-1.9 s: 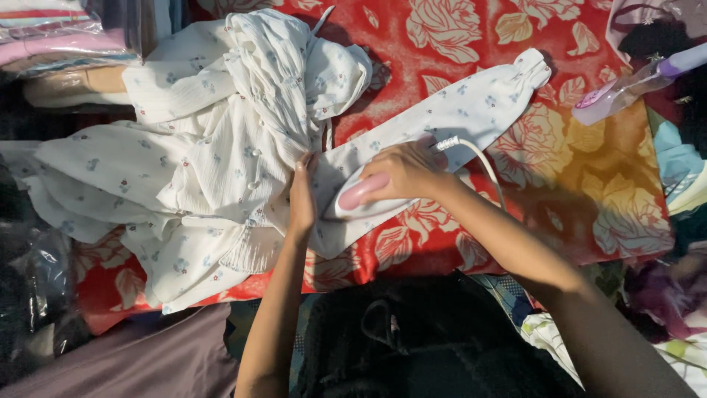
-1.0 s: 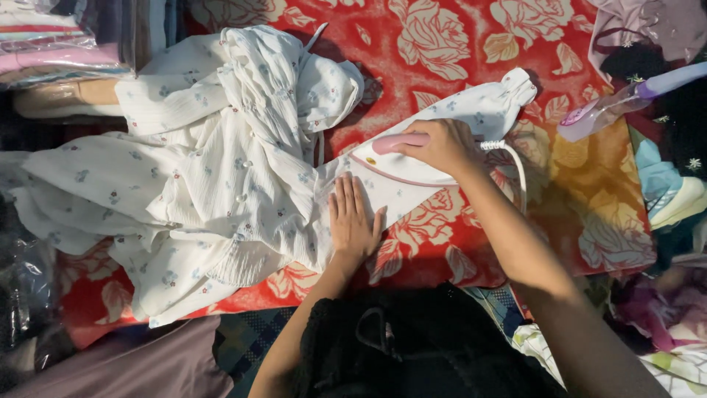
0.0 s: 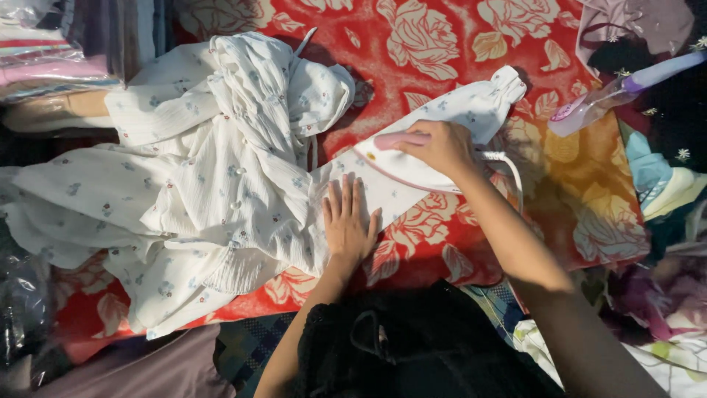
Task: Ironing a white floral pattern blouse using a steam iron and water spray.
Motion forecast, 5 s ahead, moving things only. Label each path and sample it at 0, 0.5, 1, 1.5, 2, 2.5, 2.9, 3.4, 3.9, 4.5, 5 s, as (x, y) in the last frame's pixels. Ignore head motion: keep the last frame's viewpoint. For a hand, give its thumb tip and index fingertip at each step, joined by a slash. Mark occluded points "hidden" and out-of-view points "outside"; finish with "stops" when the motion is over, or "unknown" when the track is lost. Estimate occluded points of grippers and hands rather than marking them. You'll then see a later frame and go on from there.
pink and white steam iron: (415, 157) (479, 149) (486, 138) (485, 134) (489, 153) (495, 149) (480, 142) (448, 155) (395, 173) (353, 181) (360, 216)
left hand: (378, 211)/(352, 179) (381, 202)/(364, 170) (393, 204)/(362, 164) (393, 203)/(361, 165) (393, 203)/(362, 164) (394, 204)/(363, 164) (393, 204)/(360, 165) (383, 205)/(356, 171) (342, 264)/(322, 232) (324, 269)/(302, 248) (339, 275)/(292, 253)
right hand: (397, 148)/(409, 135) (475, 117)/(490, 119) (486, 107)/(496, 98) (486, 103)/(497, 93) (482, 132)/(492, 117) (493, 123)/(504, 109) (474, 114)/(486, 102) (436, 143)/(439, 126) (384, 171)/(381, 154) (336, 181)/(332, 164) (354, 241)/(341, 220)

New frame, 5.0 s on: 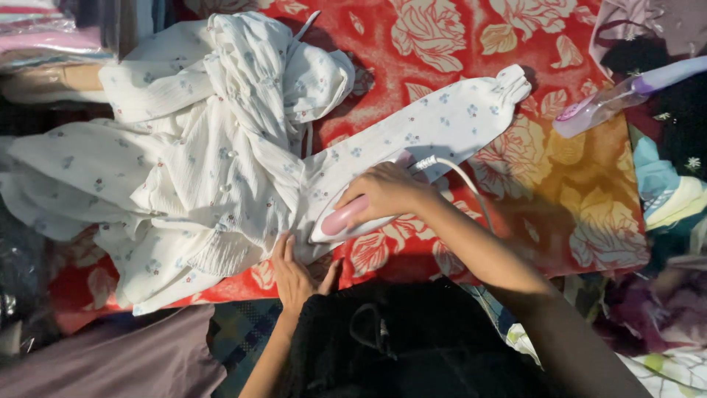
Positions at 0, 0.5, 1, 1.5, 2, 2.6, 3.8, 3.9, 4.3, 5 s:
pink and white steam iron: (362, 202) (498, 130) (576, 183) (585, 181) (585, 181) (585, 181) (548, 169) (551, 167) (543, 165) (453, 110)
white floral blouse: (221, 160) (221, 160) (239, 149) (245, 131) (330, 48) (327, 64) (298, 65) (299, 64) (292, 70) (286, 81)
left hand: (337, 261)/(291, 235) (320, 262)/(306, 237) (301, 245)/(294, 229) (139, 86)/(144, 72) unknown
right hand: (355, 227)/(343, 205) (488, 101)/(498, 91) (573, 153)/(597, 141) (464, 150)/(466, 138) (415, 205)/(407, 201) (390, 226)/(379, 231) (544, 124)/(561, 115) (550, 128)/(571, 115) (554, 150)/(572, 112) (438, 90)/(444, 71)

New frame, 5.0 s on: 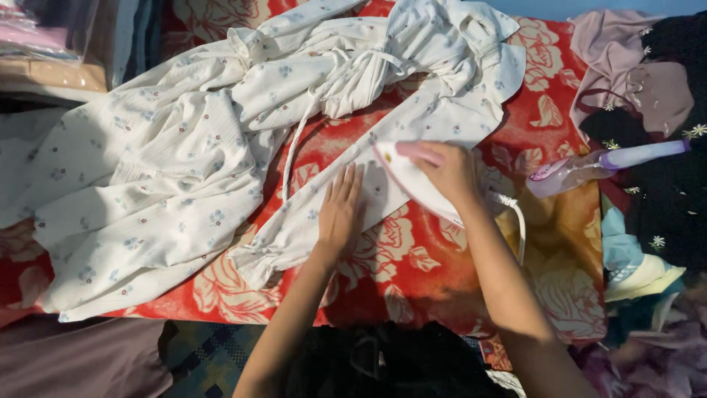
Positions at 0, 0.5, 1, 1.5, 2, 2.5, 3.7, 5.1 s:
pink and white steam iron: (429, 179) (452, 154) (441, 147) (417, 169) (370, 182) (356, 196) (428, 173) (344, 232)
left hand: (363, 203)/(357, 173) (392, 222)/(364, 178) (394, 226)/(364, 180) (340, 252)/(314, 214) (286, 266)/(255, 242) (283, 270)/(271, 241) stops
right hand: (417, 158)/(424, 141) (443, 136)/(452, 120) (427, 132)/(434, 116) (411, 138)/(422, 145) (360, 157)/(372, 162) (345, 176)/(356, 178) (424, 144)/(433, 146) (333, 211)/(346, 215)

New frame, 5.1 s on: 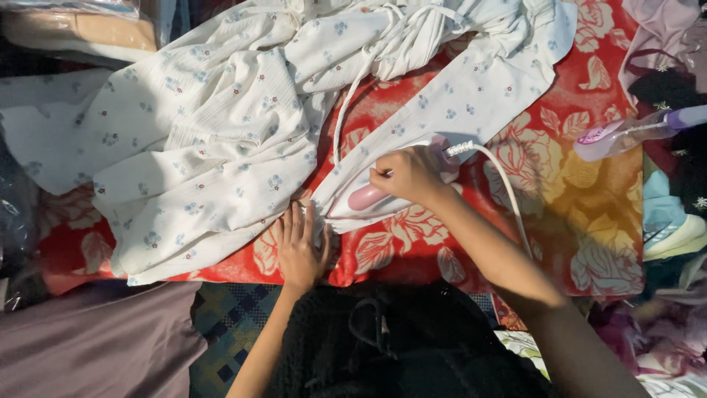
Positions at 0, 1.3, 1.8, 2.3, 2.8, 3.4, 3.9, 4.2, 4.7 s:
pink and white steam iron: (389, 188) (489, 123) (508, 105) (519, 136) (555, 222) (570, 234) stops
white floral blouse: (304, 86) (304, 86) (304, 86) (304, 86) (312, 78) (315, 80) (326, 90) (347, 102) (356, 87)
left hand: (326, 227)/(308, 201) (327, 234)/(310, 206) (326, 235)/(310, 206) (329, 234)/(315, 208) (359, 242)/(353, 229) (295, 181)/(243, 129) (361, 277)/(357, 267) (410, 204)/(412, 191) (454, 35)/(433, 25)
right hand: (376, 168)/(388, 172) (483, 86)/(501, 94) (502, 75)/(524, 74) (519, 100)/(543, 110) (565, 184)/(585, 204) (402, 194)/(452, 173) (513, 157)/(536, 148) (495, 129)/(515, 120) (470, 120)/(490, 108)

